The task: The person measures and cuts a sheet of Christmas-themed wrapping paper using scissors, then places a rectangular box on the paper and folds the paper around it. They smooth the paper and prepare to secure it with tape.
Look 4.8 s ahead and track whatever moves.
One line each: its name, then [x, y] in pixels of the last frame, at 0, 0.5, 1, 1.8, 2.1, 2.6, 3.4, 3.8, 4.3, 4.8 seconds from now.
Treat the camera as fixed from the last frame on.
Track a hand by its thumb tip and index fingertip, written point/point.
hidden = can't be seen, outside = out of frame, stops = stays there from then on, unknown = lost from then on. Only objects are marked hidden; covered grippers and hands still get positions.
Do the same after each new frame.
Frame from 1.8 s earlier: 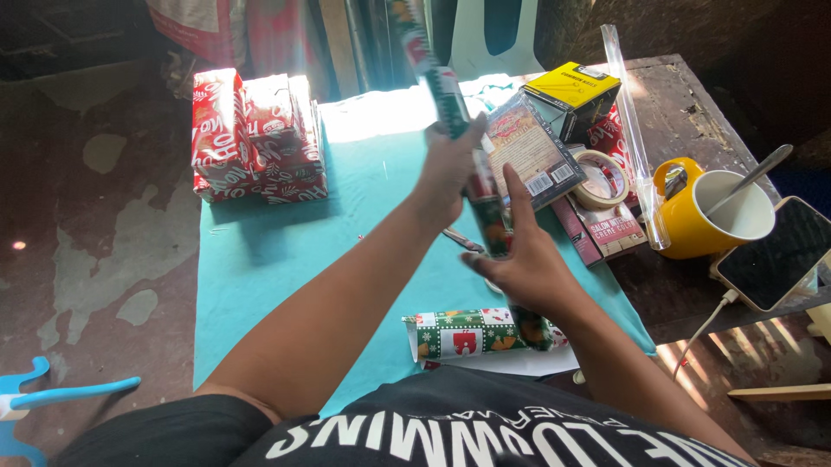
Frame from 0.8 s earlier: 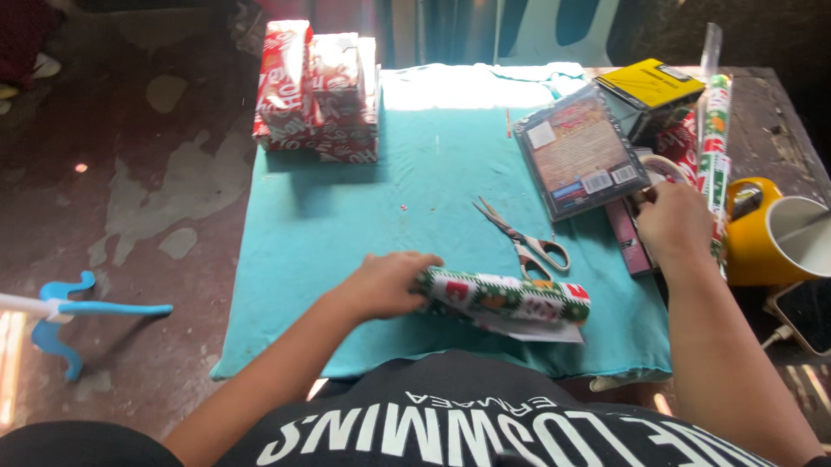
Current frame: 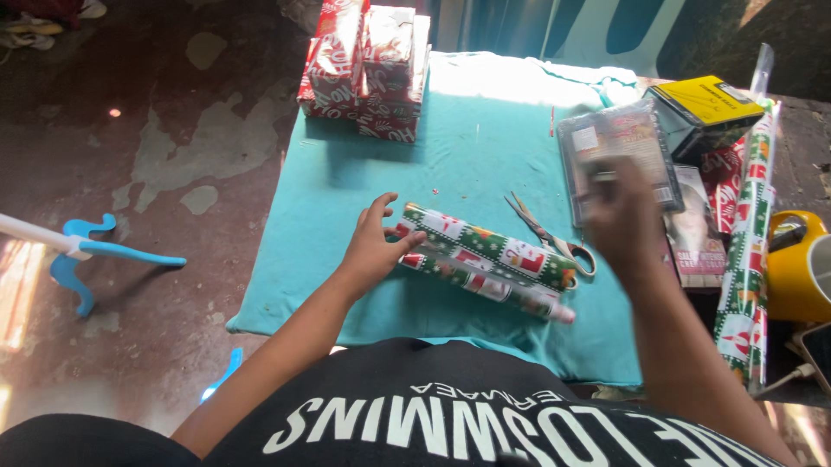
cut sheet of green Christmas wrapping paper: [486, 257] [453, 268] [500, 271] [528, 266] [527, 258] [518, 261] [499, 236] [513, 226] [527, 218] [452, 188]
roll of masking tape: [605, 178] [370, 196] stops
scissors: [552, 240] [552, 240] [541, 232] [642, 308] stops
left hand: [421, 238]/[393, 196] [419, 269]/[407, 219] [442, 251]/[447, 217] [491, 217]/[510, 175] [475, 228]/[489, 165] [471, 273]/[510, 250] [421, 256]/[432, 258] [423, 233]/[435, 230] [433, 227]/[444, 222] [407, 201]/[425, 196]
right hand: [593, 178]/[594, 172] [398, 205]/[387, 171] [543, 242]/[547, 232] [499, 274]/[529, 199] [519, 237]/[547, 184] [502, 273]/[498, 215] [556, 235]/[572, 189] [582, 223]/[605, 185] [617, 204]/[641, 190] [633, 182]/[641, 186]

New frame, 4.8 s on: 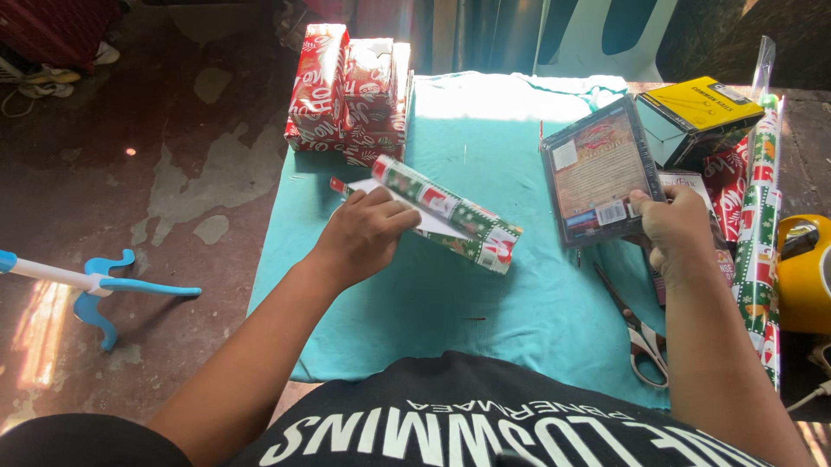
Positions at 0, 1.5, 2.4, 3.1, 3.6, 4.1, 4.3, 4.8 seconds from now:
cut sheet of green Christmas wrapping paper: [435, 215] [490, 241] [492, 224] stops
flat shrink-wrapped printed box: [601, 171] [490, 211] [480, 228] stops
left hand: [394, 228]/[412, 222] [444, 275]/[453, 270] [421, 266]/[430, 265] [439, 263]/[437, 252] [436, 258]/[434, 249] [437, 256]/[415, 208] [437, 256]/[416, 221] [436, 256]/[415, 226]
right hand: [632, 189]/[641, 192] [519, 269]/[508, 243] [510, 256]/[530, 205] [514, 260]/[514, 201] [514, 261]/[511, 203] [506, 290]/[509, 208] [517, 282]/[519, 202] [525, 282]/[518, 208]

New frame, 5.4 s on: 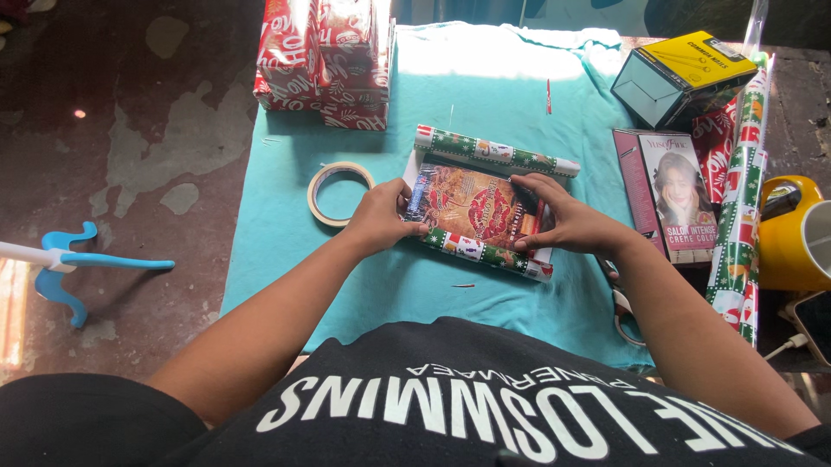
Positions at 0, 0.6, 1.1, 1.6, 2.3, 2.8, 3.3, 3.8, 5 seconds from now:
left hand: [426, 232]/[408, 201] [427, 235]/[408, 199] [423, 236]/[405, 198] [422, 238]/[406, 200] [426, 261]/[437, 253] [425, 258]/[442, 247] [420, 255]/[441, 246] [424, 258]/[433, 247] [428, 257]/[435, 246]
right hand: [518, 252]/[513, 178] [510, 264]/[511, 177] stops

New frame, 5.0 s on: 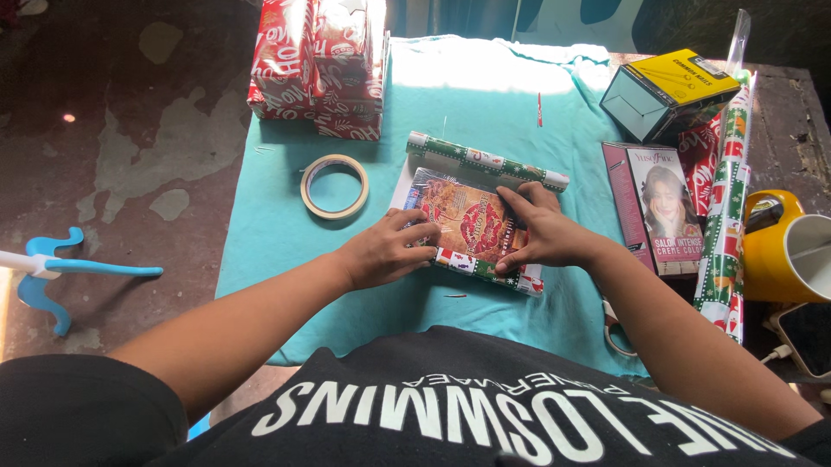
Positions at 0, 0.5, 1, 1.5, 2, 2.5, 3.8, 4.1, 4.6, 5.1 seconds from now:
cut sheet of green Christmas wrapping paper: [474, 215] [484, 200] [483, 226] [482, 220] [490, 196] [513, 200] [503, 241] [507, 246] [518, 260] [505, 264]
flat shrink-wrapped printed box: [465, 218] [473, 216] [475, 234] [472, 221] hidden hidden hidden hidden hidden hidden
left hand: [421, 266]/[429, 255] [432, 254]/[442, 236] [429, 264]/[444, 248] [439, 248]/[467, 237] [447, 213]/[472, 194] [445, 180]/[499, 145] [492, 194]/[485, 189] [490, 204]/[480, 202] [502, 222]/[490, 221] [499, 236]/[488, 227]
right hand: [499, 276]/[503, 191] [517, 257]/[503, 197] [521, 273]/[502, 218] [518, 261]/[497, 218] [529, 231]/[510, 203] [539, 173]/[533, 154] [531, 193]/[528, 198] [540, 199]/[535, 203] [550, 219]/[543, 225] [542, 250]/[536, 237]

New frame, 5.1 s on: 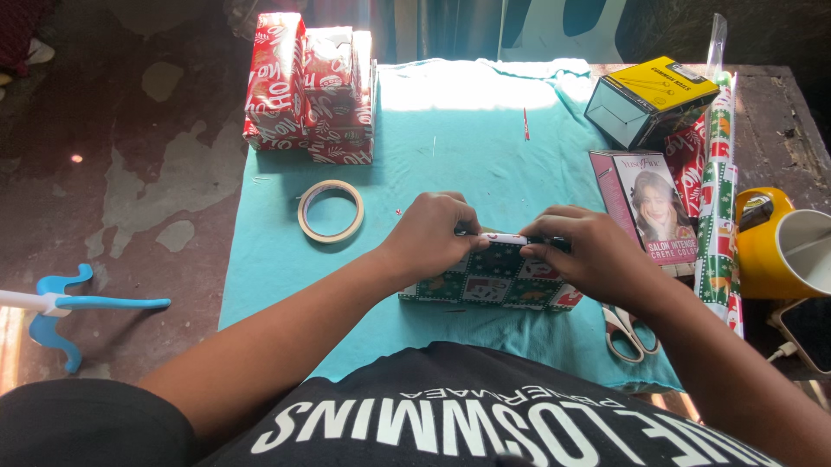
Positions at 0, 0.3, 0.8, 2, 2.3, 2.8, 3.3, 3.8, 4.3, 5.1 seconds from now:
cut sheet of green Christmas wrapping paper: [493, 272] [494, 261] [490, 260] [455, 263] [455, 252] [457, 258] [457, 255] [453, 264] [451, 260] [452, 249]
left hand: [485, 244]/[475, 236] [481, 257]/[465, 252] [463, 265]/[473, 258] [433, 291]/[444, 281] [432, 277]/[444, 266] [429, 262]/[441, 254] [434, 263]/[440, 258] [434, 312]/[444, 300] [438, 291]/[446, 281] [437, 279]/[448, 268]
right hand: [528, 257]/[523, 244] [528, 266]/[524, 249] [515, 275]/[512, 255] [485, 293]/[483, 277] [481, 281]/[478, 267] [483, 269]/[480, 254] [481, 266]/[480, 252] [487, 308]/[477, 296] [488, 294]/[481, 282] [495, 256]/[492, 234]

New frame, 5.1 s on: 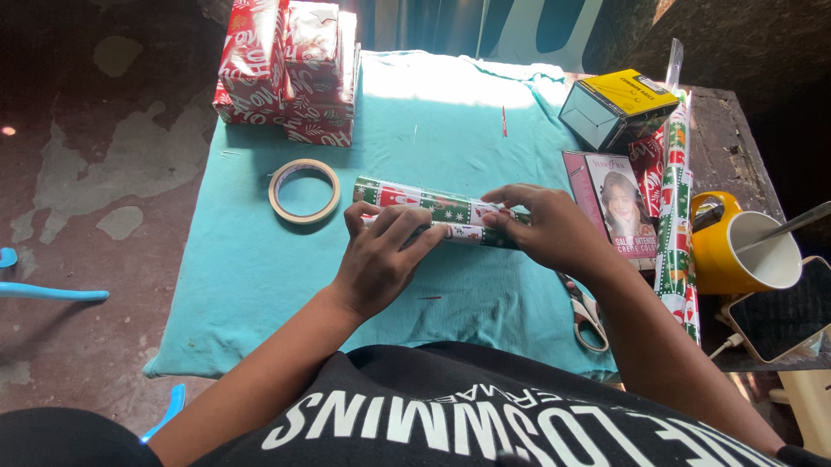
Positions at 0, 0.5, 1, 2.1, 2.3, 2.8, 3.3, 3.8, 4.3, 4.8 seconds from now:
left hand: [431, 243]/[443, 232] [414, 283]/[425, 270] [422, 285]/[419, 264] [405, 259]/[380, 211] [407, 262]/[381, 213] [403, 268]/[379, 194] [401, 274]/[383, 192] [399, 276]/[397, 187] [399, 265]/[431, 220] [437, 301]/[469, 292]
right hand: [489, 221]/[484, 203] [506, 229]/[505, 214] [469, 285]/[471, 239] [473, 281]/[485, 206] [475, 286]/[484, 207] stops

